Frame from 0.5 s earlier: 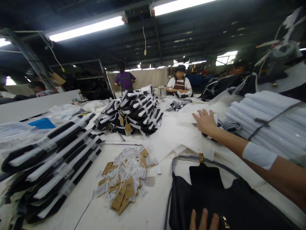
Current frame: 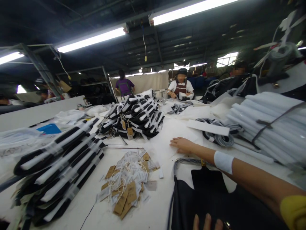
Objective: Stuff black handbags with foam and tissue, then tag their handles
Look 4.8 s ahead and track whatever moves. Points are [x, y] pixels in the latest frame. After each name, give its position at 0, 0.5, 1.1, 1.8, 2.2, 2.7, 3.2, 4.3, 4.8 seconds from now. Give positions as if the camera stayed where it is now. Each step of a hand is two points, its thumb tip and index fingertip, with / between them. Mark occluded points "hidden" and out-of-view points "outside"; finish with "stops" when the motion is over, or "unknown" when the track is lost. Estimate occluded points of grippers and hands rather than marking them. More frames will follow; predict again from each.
white tissue sheet: [167, 142] [180, 140] [223, 219] [229, 222] [226, 219] [225, 216] [224, 212] [223, 216] [222, 202]
right hand: [178, 151]/[171, 147] [197, 140]/[191, 138] outside/[222, 220] outside/[223, 224] outside/[230, 222] outside/[231, 226] outside outside/[233, 214] [241, 207]/[225, 185]

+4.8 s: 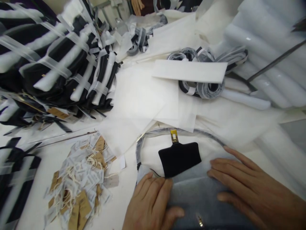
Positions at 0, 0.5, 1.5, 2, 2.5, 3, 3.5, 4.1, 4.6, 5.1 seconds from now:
black handbag: [192, 195] [192, 195] [192, 195] [196, 198] [195, 207] [194, 209] [191, 197] [189, 194] stops
white tissue sheet: [194, 199] [192, 202] [196, 212] [202, 225] stops
flat white foam pad: [189, 71] [189, 71] [189, 71] [189, 71] [189, 71] [189, 71] [189, 71] [189, 71] [182, 78] outside
left hand: [185, 213]/[173, 182] [176, 181]/[173, 169] outside/[198, 205] outside/[200, 212] outside/[197, 217] outside outside outside outside outside
right hand: [217, 195]/[201, 175] [202, 168]/[190, 160] [213, 211]/[201, 182] [179, 152]/[173, 144] outside outside outside [202, 228]/[197, 224] [208, 95]/[200, 77] outside

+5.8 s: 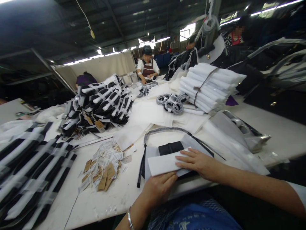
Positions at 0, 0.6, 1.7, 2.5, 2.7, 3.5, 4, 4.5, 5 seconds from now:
white tissue sheet: [176, 158] [176, 158] [176, 158] [175, 157] [175, 157] [174, 156] [173, 155] [173, 152] [174, 156]
flat white foam pad: [171, 163] [174, 161] [173, 160] [173, 159] [173, 159] [176, 159] [176, 158] [175, 155] [178, 160]
white foam tube: [193, 111] [194, 111] [206, 112] hidden hidden [172, 183] stops
left hand: [170, 184]/[180, 177] [175, 176]/[182, 163] [168, 172]/[180, 159] [177, 175]/[180, 157] [176, 176]/[180, 159] [182, 172]/[187, 157] [189, 169]/[185, 151] [180, 159]/[185, 150] [184, 166]/[189, 156]
right hand: [193, 167]/[176, 165] [187, 116]/[186, 115] [211, 109]/[209, 115] [208, 169]/[204, 168] [210, 171]/[204, 170] [206, 165]/[197, 161] [207, 166]/[197, 162] [206, 165]/[198, 162] [208, 167]/[200, 163]

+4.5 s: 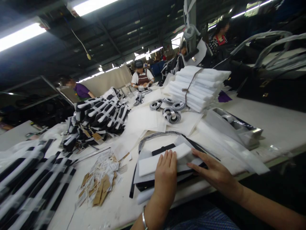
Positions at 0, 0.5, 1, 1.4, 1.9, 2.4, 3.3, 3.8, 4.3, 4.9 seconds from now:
black handbag: [166, 162] [167, 165] [168, 167] [167, 166] [168, 165] [168, 166] [161, 162] [161, 161] [160, 161] [158, 161]
white tissue sheet: [166, 157] [167, 161] [167, 163] [167, 163] [167, 163] [167, 163] [153, 160] [153, 159] [152, 160] [149, 159]
flat white foam pad: [165, 159] [168, 164] [168, 167] [167, 167] [168, 168] [168, 167] [158, 162] [157, 163] [156, 163] [150, 161]
white foam tube: [160, 190] [160, 190] [160, 190] [160, 190] [160, 190] [164, 190] [175, 168] [176, 167] [174, 166] [169, 159]
long translucent tissue strip: hidden hidden hidden hidden hidden hidden hidden [231, 147] [217, 161] [199, 179]
left hand: [171, 164]/[175, 153] [176, 170]/[180, 159] [183, 178]/[178, 161] [170, 181]/[177, 168] [172, 181]/[179, 168] [168, 180]/[178, 168] [162, 175]/[166, 162] [159, 175]/[165, 162] [158, 175]/[162, 160] [155, 172]/[155, 158]
right hand: [199, 168]/[189, 165] [201, 169]/[191, 166] [194, 169]/[183, 165] [195, 169]/[183, 165] [198, 172]/[185, 166] [204, 183]/[200, 180] [191, 175]/[189, 169] [234, 145]/[229, 143] unknown

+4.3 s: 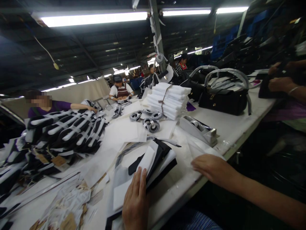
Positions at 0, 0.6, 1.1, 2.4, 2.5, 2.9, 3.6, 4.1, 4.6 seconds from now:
black handbag: [142, 174] [139, 174] [143, 172] [151, 175] [151, 175] [146, 174] [144, 175] stops
white tissue sheet: [133, 174] [129, 175] [134, 172] [149, 173] [150, 173] [144, 173] stops
flat white foam pad: [137, 176] [131, 176] [137, 174] [152, 177] [152, 176] [144, 177] stops
white foam tube: [155, 174] [151, 168] [154, 176] [156, 195] [157, 194] [151, 192] hidden hidden hidden
long translucent tissue strip: [192, 161] [180, 183] [174, 185] [151, 151] [152, 150] [152, 138] [161, 159] [166, 168] [168, 173]
left hand: [140, 191]/[143, 171] [137, 188]/[136, 170] [140, 189]/[146, 171] [160, 186]/[163, 175] [159, 186]/[162, 175] [150, 187]/[155, 177] [149, 189]/[155, 176] [161, 185]/[159, 173] [162, 184]/[165, 173]

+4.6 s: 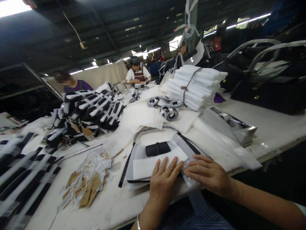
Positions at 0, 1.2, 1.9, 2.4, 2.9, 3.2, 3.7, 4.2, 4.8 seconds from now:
long translucent tissue strip: [185, 163] [181, 157] [179, 157] [181, 155] [182, 157] [182, 157] [182, 156] [179, 155] [179, 153]
right hand: [195, 177]/[184, 174] [213, 205]/[196, 201] [171, 148]/[166, 144] unknown

